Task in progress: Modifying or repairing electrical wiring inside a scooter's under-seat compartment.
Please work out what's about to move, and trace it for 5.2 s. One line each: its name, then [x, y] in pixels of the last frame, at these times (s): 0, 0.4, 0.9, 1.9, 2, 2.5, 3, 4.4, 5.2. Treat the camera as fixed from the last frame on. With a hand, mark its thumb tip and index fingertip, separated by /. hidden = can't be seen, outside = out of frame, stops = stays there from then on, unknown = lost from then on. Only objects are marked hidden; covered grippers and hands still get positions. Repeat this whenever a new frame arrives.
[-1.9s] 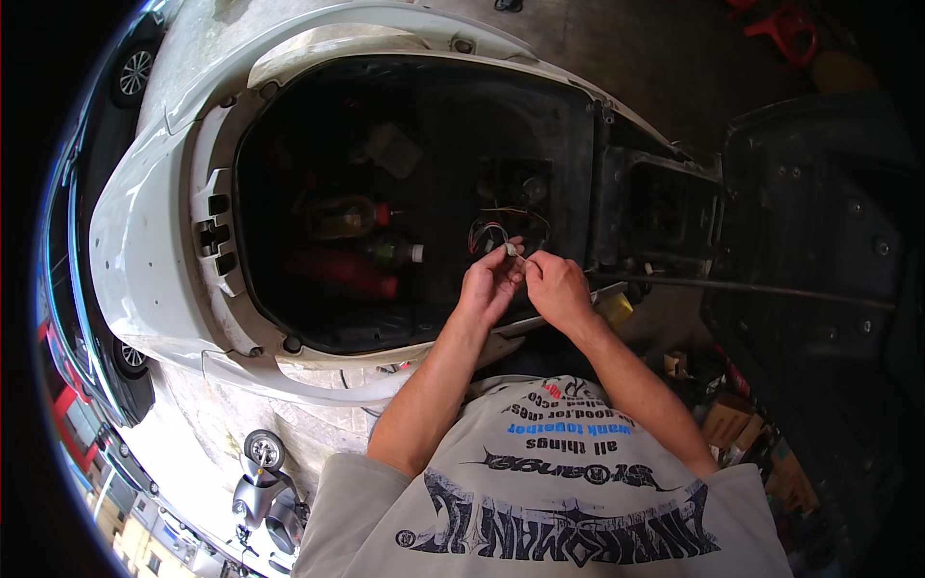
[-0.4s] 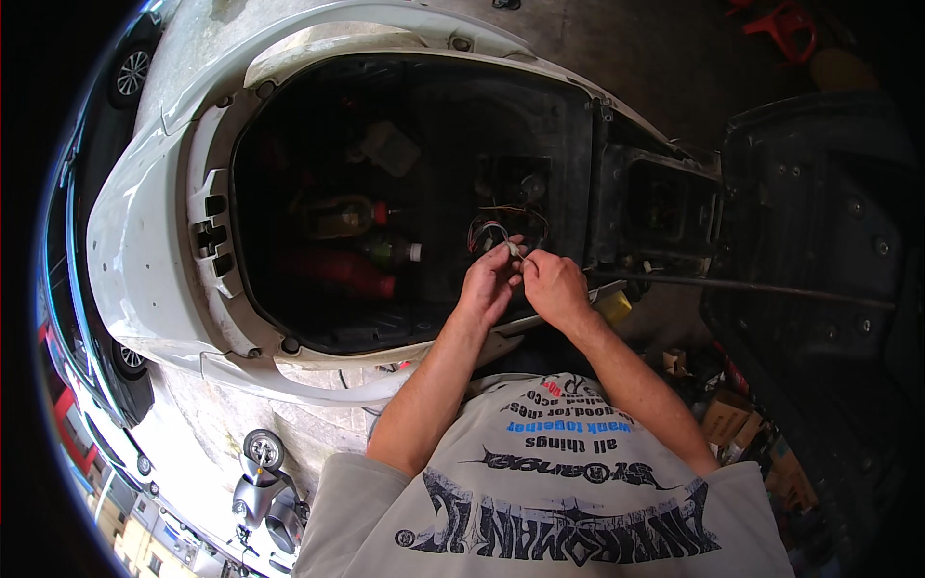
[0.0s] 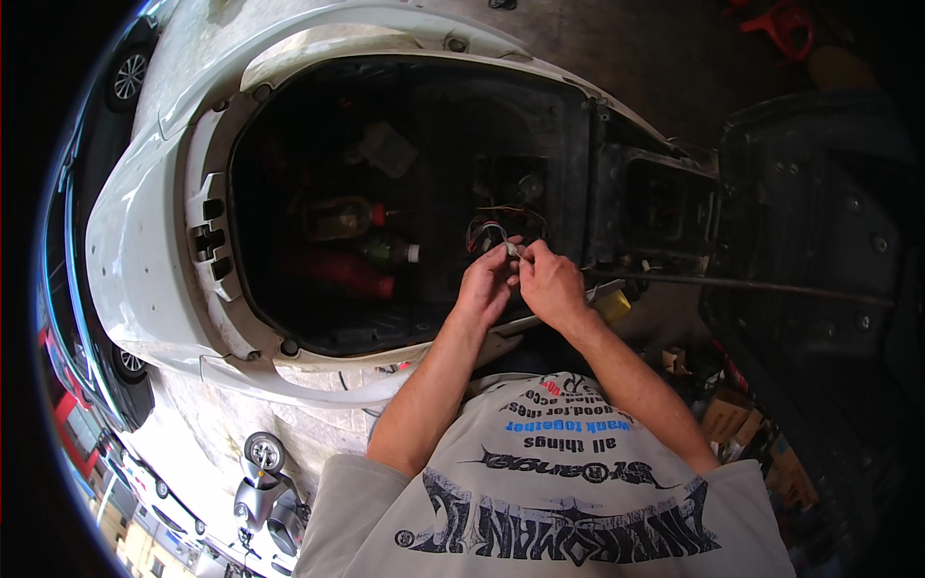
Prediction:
white connector with wire harness: [512, 250] [509, 249] [509, 248] [521, 251] [518, 252] [519, 251] [519, 251] [488, 245] [488, 252]
left hand: [504, 247]/[518, 240] [500, 243]/[517, 238] [501, 246]/[515, 238] [516, 247]/[523, 240] [514, 248]/[520, 241] [515, 250]/[521, 240] [516, 250]/[522, 242] [485, 245]/[491, 240] [485, 249]/[492, 246]
right hand: [526, 261]/[530, 258] [521, 259]/[530, 254] [523, 258]/[531, 253] [540, 256]/[541, 254] [535, 259]/[534, 261] [530, 258]/[526, 257] [525, 255]/[528, 255] [528, 249]/[524, 239] [505, 254]/[492, 245]

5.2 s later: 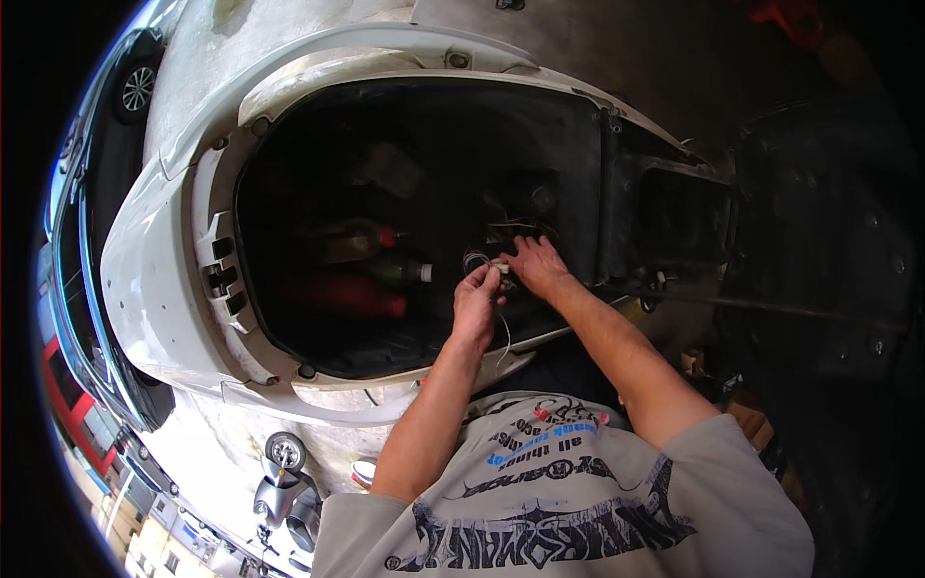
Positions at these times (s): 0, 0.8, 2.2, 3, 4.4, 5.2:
white connector with wire harness: [500, 269] [500, 264] [506, 259] [517, 264] [520, 270] [520, 272]
right hand: [518, 267]/[506, 258] [527, 263]/[513, 248] [554, 227]/[538, 226] [544, 223]/[534, 236] stops

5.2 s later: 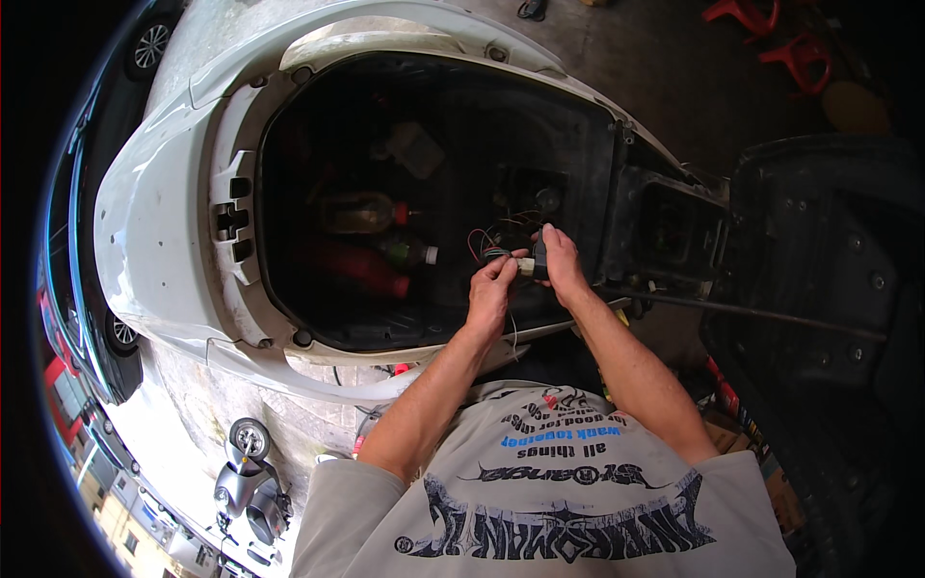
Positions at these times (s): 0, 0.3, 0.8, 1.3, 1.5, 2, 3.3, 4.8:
white connector with wire harness: [525, 266] [530, 267] [534, 269] [535, 271] [543, 273] [548, 277] [530, 264] [520, 248]
small black electronic module: [541, 259] [545, 255] [547, 254] [548, 252] [554, 253] [562, 258] [552, 255] [570, 246]
left hand: [517, 260]/[527, 254] [521, 265]/[530, 257] [526, 270]/[533, 260] [528, 271]/[537, 268] [531, 272]/[540, 269] [537, 274]/[542, 272] [502, 298]/[500, 282] [481, 265]/[477, 258]
right hand: [548, 227]/[536, 239] [547, 224]/[537, 229] [544, 230]/[541, 225] [544, 230]/[542, 228] [549, 229]/[540, 229] [548, 232]/[533, 240] [541, 230]/[535, 240] [533, 260]/[541, 233]

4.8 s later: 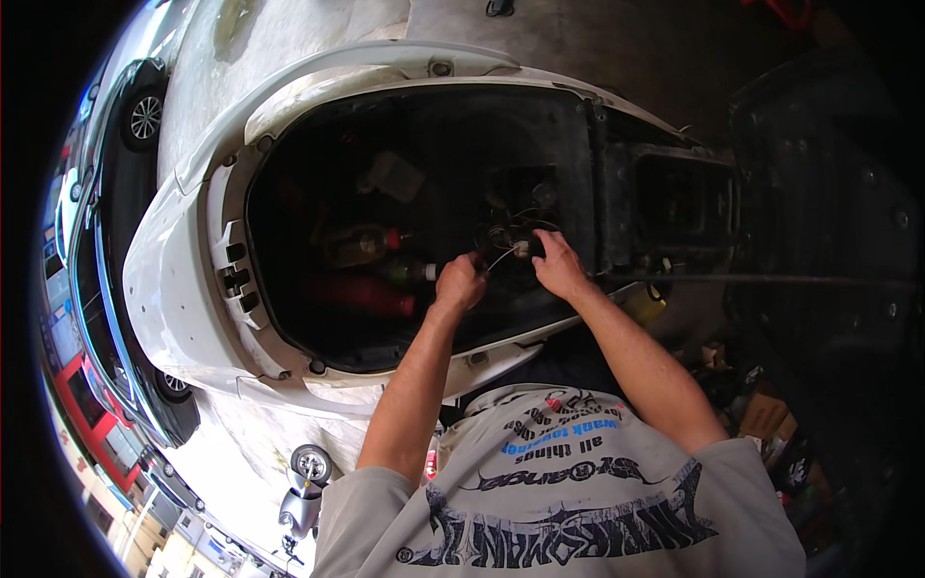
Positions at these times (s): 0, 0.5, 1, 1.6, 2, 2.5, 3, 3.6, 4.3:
white connector with wire harness: [520, 249] [520, 246] [518, 236] [500, 230] stops
small black electronic module: [536, 246] [532, 242] [513, 214] stops
left hand: [485, 273]/[482, 266] [485, 272]/[481, 266] [485, 270]/[481, 264] [477, 270]/[471, 266] [469, 263]/[464, 262] [476, 275]/[469, 268] stops
right hand: [536, 258]/[539, 230] [531, 261]/[537, 226] [509, 272]/[504, 268] [487, 273]/[489, 267] stops

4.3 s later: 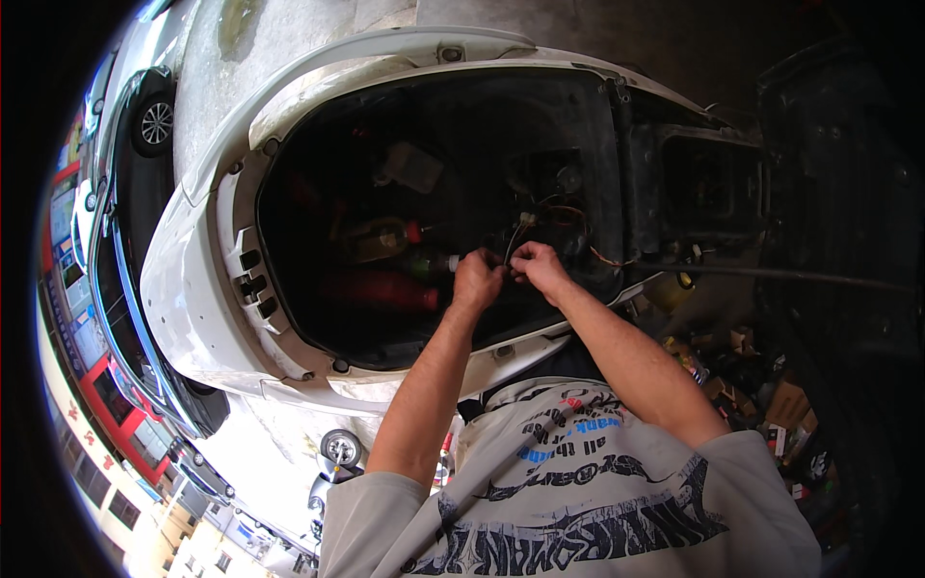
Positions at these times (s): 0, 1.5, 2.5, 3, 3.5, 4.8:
black-handled scissors: hidden hidden [684, 295] [659, 355] [566, 286] [541, 268]
left hand: [502, 269]/[496, 262] [493, 271]/[487, 267] [496, 267]/[491, 265] [498, 263]/[493, 260] [498, 260]/[495, 257] [499, 255]/[497, 242]
right hand: [510, 260]/[511, 260] [641, 301]/[635, 296] [673, 311]/[680, 298] [651, 363]/[663, 348] [586, 319]/[594, 308] [558, 297]/[569, 295]

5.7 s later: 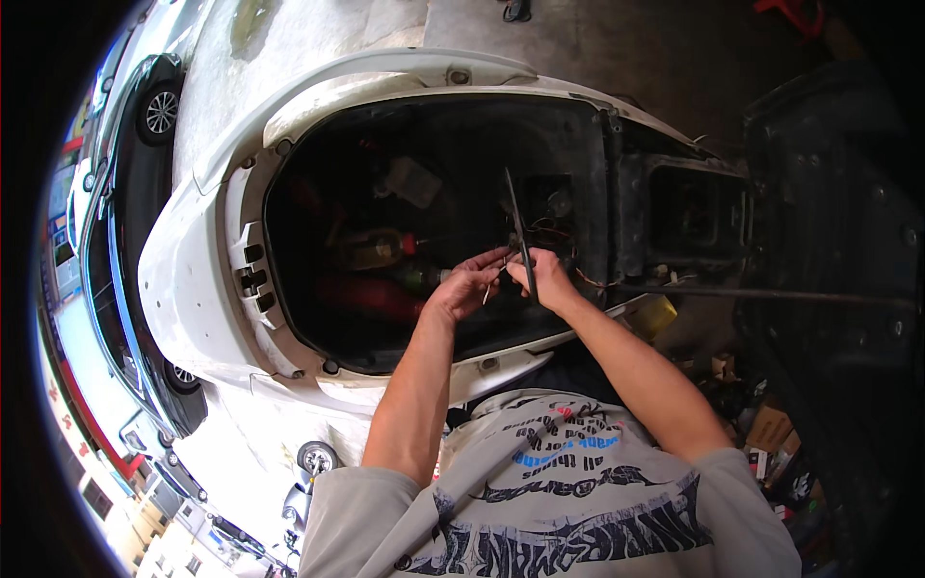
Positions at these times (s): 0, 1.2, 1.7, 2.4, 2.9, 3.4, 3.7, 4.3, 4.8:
white connector with wire harness: [512, 249] [542, 237] [530, 282] [544, 264] [542, 273] [544, 273] [547, 277] [555, 284] [557, 286]
black-handled scissors: [522, 238] [654, 412] [661, 394] [630, 346] [614, 343] [591, 331] [585, 327] stops
left hand: [498, 271]/[508, 250] [527, 244]/[537, 239] [516, 315]/[530, 308] [539, 294]/[546, 286] [551, 292]/[552, 285] [555, 287]/[551, 286] [558, 293]/[557, 290] [568, 300]/[563, 300] [570, 304]/[565, 303]
right hand: [511, 267]/[515, 272] [648, 424]/[654, 424] [651, 401]/[655, 400] [622, 373]/[631, 364] [610, 374]/[618, 359] [595, 366]/[607, 352] [586, 360]/[601, 347] stops

